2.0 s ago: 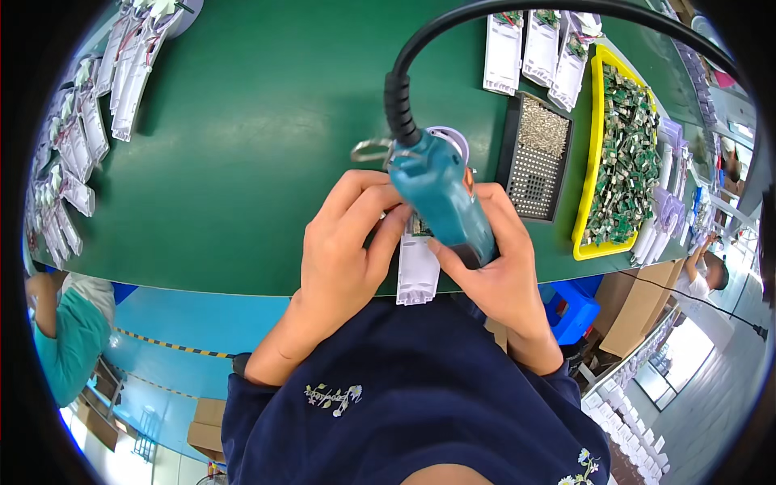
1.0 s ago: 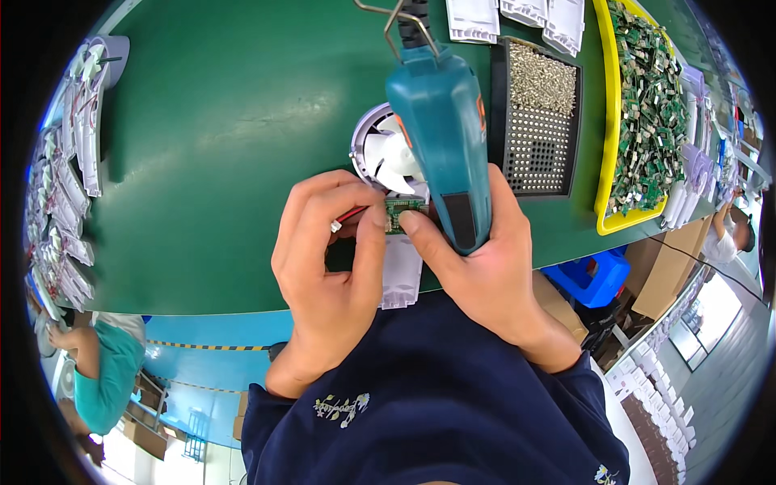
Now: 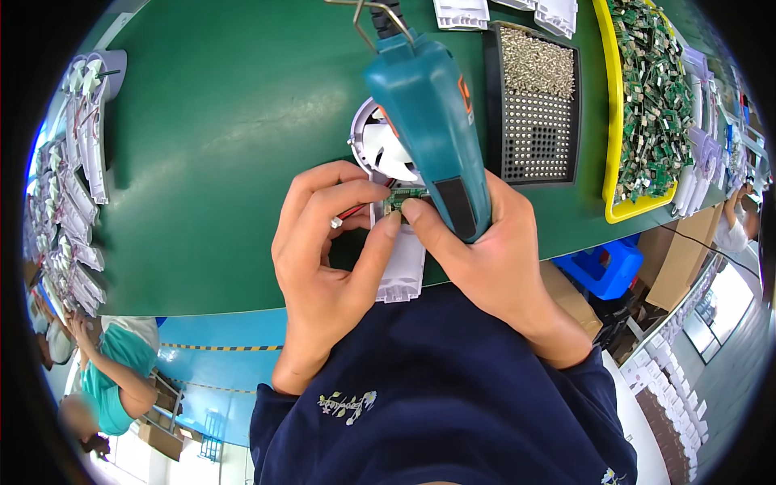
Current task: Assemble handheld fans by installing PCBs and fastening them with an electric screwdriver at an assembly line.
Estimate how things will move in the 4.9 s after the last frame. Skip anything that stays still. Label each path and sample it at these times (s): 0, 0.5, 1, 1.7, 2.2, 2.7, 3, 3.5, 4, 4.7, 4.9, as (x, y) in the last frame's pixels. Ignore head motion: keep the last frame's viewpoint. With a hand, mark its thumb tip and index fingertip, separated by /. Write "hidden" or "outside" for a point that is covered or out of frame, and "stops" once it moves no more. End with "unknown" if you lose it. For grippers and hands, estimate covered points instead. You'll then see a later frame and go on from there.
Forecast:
teal electric screwdriver: (430, 131) (431, 127) (482, 128) (688, 270) (686, 284) (660, 338) (635, 350) (644, 348) (583, 150) (550, 144) (552, 151)
lilac handheld fan housing: (401, 200) (400, 199) (401, 193) (452, 161) (452, 162) (454, 162) (460, 165) (460, 163) (481, 169) (455, 175) (456, 176)
small green circuit board: (405, 202) (403, 202) (404, 205) (458, 172) (458, 172) (459, 170) (462, 173) (464, 171) (486, 187) (463, 192) (464, 191)
left hand: (388, 216)/(378, 188) (385, 217)/(378, 192) (393, 224)/(389, 192) (448, 193)/(445, 160) (448, 194)/(444, 162) (450, 190)/(446, 159) (455, 192)/(451, 159) (459, 191)/(457, 157) (473, 212)/(468, 173) (456, 210)/(451, 172) (451, 211)/(446, 173)
right hand: (413, 212)/(426, 189) (415, 208)/(421, 186) (465, 214)/(471, 175) (690, 354)/(708, 239) (678, 362)/(694, 244) (651, 428)/(687, 340) (620, 418)/(646, 336) (627, 425)/(661, 328) (503, 209)/(516, 168) (485, 206)/(498, 180) (483, 212)/(496, 185)

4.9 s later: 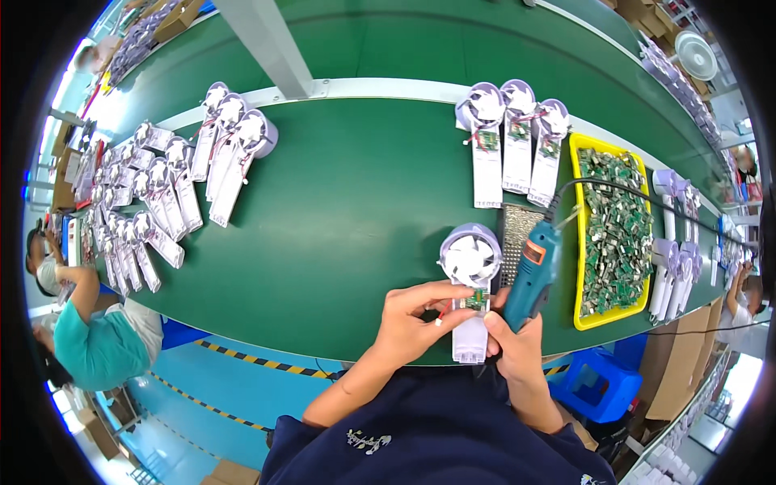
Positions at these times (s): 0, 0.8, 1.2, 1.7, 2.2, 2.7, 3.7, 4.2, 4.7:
teal electric screwdriver: (531, 278) (532, 271) (526, 272) (536, 284) (538, 293) (540, 290) (539, 296) (539, 302) (613, 235)
lilac handheld fan housing: (470, 292) (470, 289) (466, 291) (419, 119) (433, 134) stops
small green circuit board: (474, 299) (473, 293) (469, 295) (420, 117) (439, 117) stops
lilac handheld fan housing: (239, 166) (239, 166) (239, 166) (239, 166) (248, 169) (256, 171) (308, 242) (382, 307) (373, 310)
lilac handheld fan housing: (226, 158) (226, 158) (226, 158) (226, 158) (230, 160) (234, 163) (273, 233) (333, 291) (333, 291)
lilac handheld fan housing: (213, 139) (213, 139) (213, 139) (213, 139) (215, 138) (216, 137) (241, 203) (295, 260) (295, 270)
lilac handheld fan housing: (210, 118) (210, 118) (210, 118) (210, 118) hidden hidden (207, 213) (257, 245) (261, 264)
left hand: (465, 314)/(465, 289) (466, 306)/(466, 282) (462, 305)/(461, 282) (416, 128)/(417, 111) (303, 110)/(256, 73) (264, 117)/(234, 101) (288, 199)/(254, 166) (328, 294)/(297, 231) (364, 333)/(381, 312)
right hand: (485, 316)/(495, 301) (487, 307)/(495, 296) (482, 307)/(492, 295) (497, 311)/(497, 305) (497, 316)/(502, 303) (501, 313)/(505, 297) (500, 316)/(504, 301) (494, 329)/(499, 314) (597, 264)/(604, 251)

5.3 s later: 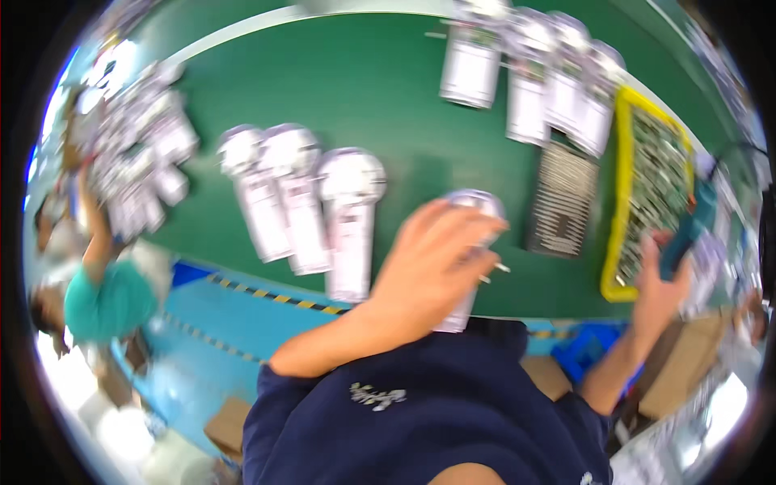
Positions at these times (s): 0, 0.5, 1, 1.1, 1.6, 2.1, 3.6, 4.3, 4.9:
teal electric screwdriver: (686, 233) (577, 246) (564, 247) (556, 246) (558, 252) (542, 260) (565, 219) (528, 221) (518, 219)
lilac handheld fan housing: (464, 259) (470, 256) (478, 248) (478, 248) (478, 248) (485, 244) stops
small green circuit board: hidden (501, 280) (491, 282) (486, 284) (482, 283) (478, 279) (495, 258) (484, 255) (478, 254)
left hand: (468, 274)/(480, 259) (455, 273)/(454, 267) (474, 297)/(478, 263) (475, 295)/(477, 259) (475, 294)/(482, 262) (471, 295)/(483, 260) (470, 278)/(482, 244) (466, 261)/(470, 244) (460, 247)/(460, 235)
right hand: (647, 240)/(656, 234) (511, 284)/(530, 254) (501, 280)/(515, 264) (498, 279)/(511, 265) (494, 287)/(514, 263) (493, 288)/(511, 261) (512, 262)/(526, 237) (493, 258)/(515, 243) (488, 258)/(505, 247)

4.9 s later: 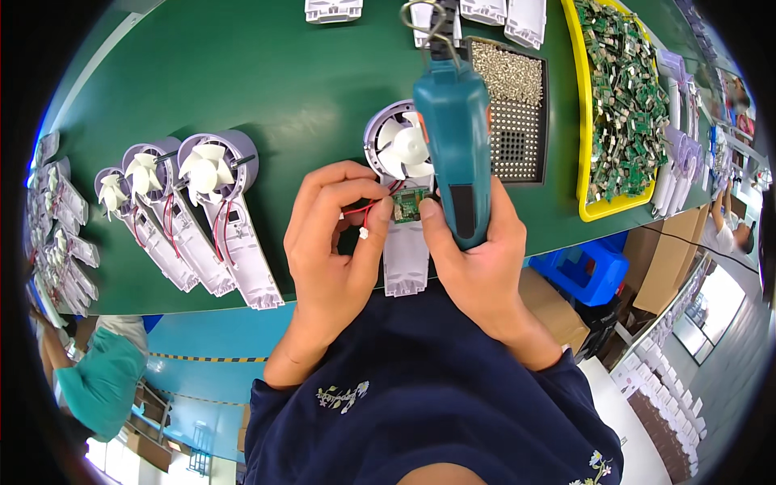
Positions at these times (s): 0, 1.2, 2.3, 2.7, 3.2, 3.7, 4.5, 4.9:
teal electric screwdriver: (455, 148) (433, 147) (433, 144) (658, 268) (651, 261) (644, 282) (591, 328) (659, 286)
lilac handheld fan housing: (405, 199) (405, 199) (408, 196) (413, 191) (432, 169) stops
small green circuit board: (410, 205) (407, 204) (404, 206) (412, 203) (432, 178) (434, 177) (440, 176) (440, 175)
left hand: (384, 202)/(378, 189) (383, 199)/(376, 187) (397, 224)/(398, 187) (400, 221)/(398, 186) (422, 197)/(419, 162) (423, 198)/(420, 163) (424, 196)/(428, 160) (429, 196)/(427, 161)
right hand: (425, 206)/(445, 187) (414, 205)/(425, 193) (413, 207)/(429, 194) (634, 337)/(597, 219) (658, 354)/(661, 210) (643, 364)/(635, 221) (568, 405)/(576, 294) (660, 360)/(655, 218)

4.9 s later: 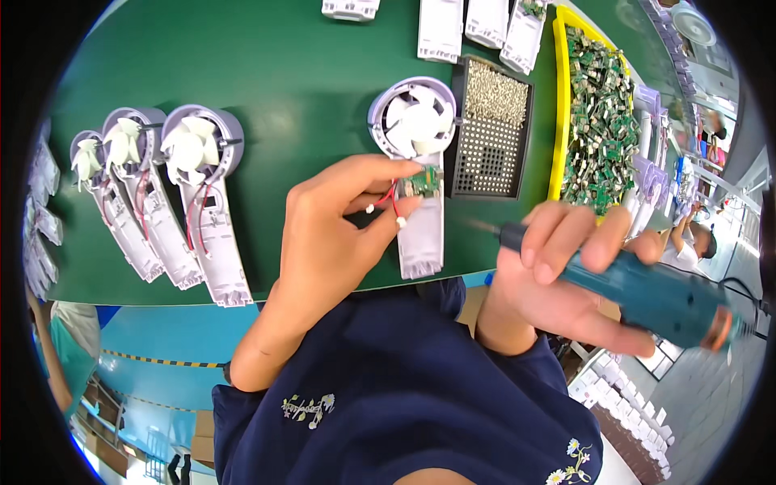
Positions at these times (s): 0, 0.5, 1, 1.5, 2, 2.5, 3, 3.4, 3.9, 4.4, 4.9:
teal electric screwdriver: (630, 287) (514, 172) (501, 163) (517, 153) (534, 122) (491, 109) (640, 165) (570, 114) (635, 139) (551, 168) (500, 177)
lilac handheld fan housing: (417, 177) (425, 198) (416, 192) (432, 175) (459, 137) (374, 132) outside outside outside stops
small green circuit board: (421, 183) (433, 214) (423, 210) (441, 189) (469, 150) (384, 143) outside outside outside stops
small green circuit board: hidden hidden hidden hidden hidden hidden hidden hidden (562, 150) (440, 219) (432, 250)
left hand: (409, 203)/(411, 168) (414, 237)/(419, 195) (406, 232)/(412, 191) (418, 212)/(430, 167) (438, 186)/(453, 146) (340, 162)/(363, 101) outside outside (268, 11)/outside (415, 230)/(428, 197) (414, 261)/(413, 235)
right hand: (634, 355)/(628, 227) (446, 234)/(451, 190) (444, 226)/(447, 206) (452, 201)/(460, 187) (472, 148)/(456, 160) (449, 163)/(452, 152) (607, 175)/(613, 170) (559, 146)/(578, 133) (582, 157)/(589, 150) (457, 225)/(483, 189) (427, 272)/(435, 204)

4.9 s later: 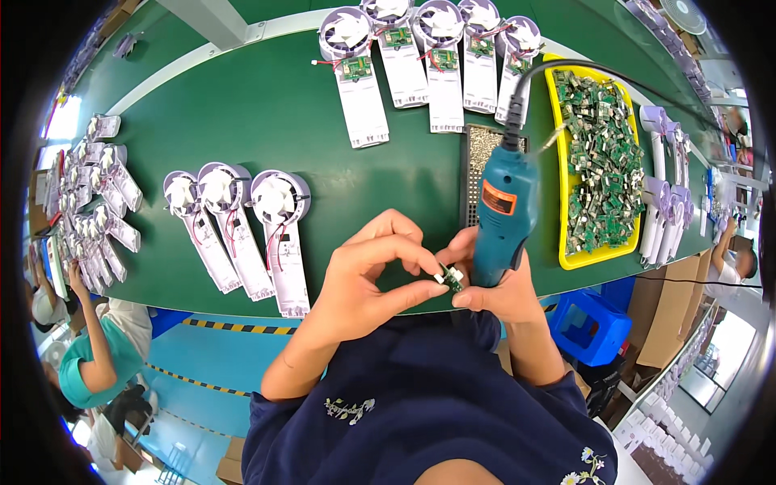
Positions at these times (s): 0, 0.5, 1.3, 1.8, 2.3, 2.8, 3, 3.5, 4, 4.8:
teal electric screwdriver: (503, 218) (490, 242) (490, 247) (494, 243) (506, 239) (494, 228) (483, 228) (459, 236) (437, 234) (418, 213)
lilac handheld fan housing: (284, 241) (284, 241) (284, 241) (284, 241) (284, 241) (291, 241) (296, 245) (375, 245) (390, 241) (401, 243)
small green circuit board: (450, 278) (439, 293) (439, 299) (443, 297) (445, 288) (439, 274) (430, 273) (424, 271) (419, 264) (405, 245)
left hand: (436, 286)/(433, 264) (431, 303)/(428, 282) (430, 310)/(429, 290) (430, 310)/(430, 290) (397, 306)/(386, 262) (274, 276)/(275, 228) (288, 273)/(292, 229) (364, 285)/(377, 270) (368, 240)/(360, 236) (380, 235)/(378, 224)
right hand: (448, 297)/(453, 243) (446, 310)/(439, 277) (441, 316)/(434, 282) (445, 314)/(435, 280) (443, 306)/(440, 265) (436, 297)/(433, 254) (431, 295)/(427, 253) (424, 293)/(427, 257) (420, 283)/(434, 249) (411, 265)/(420, 230)

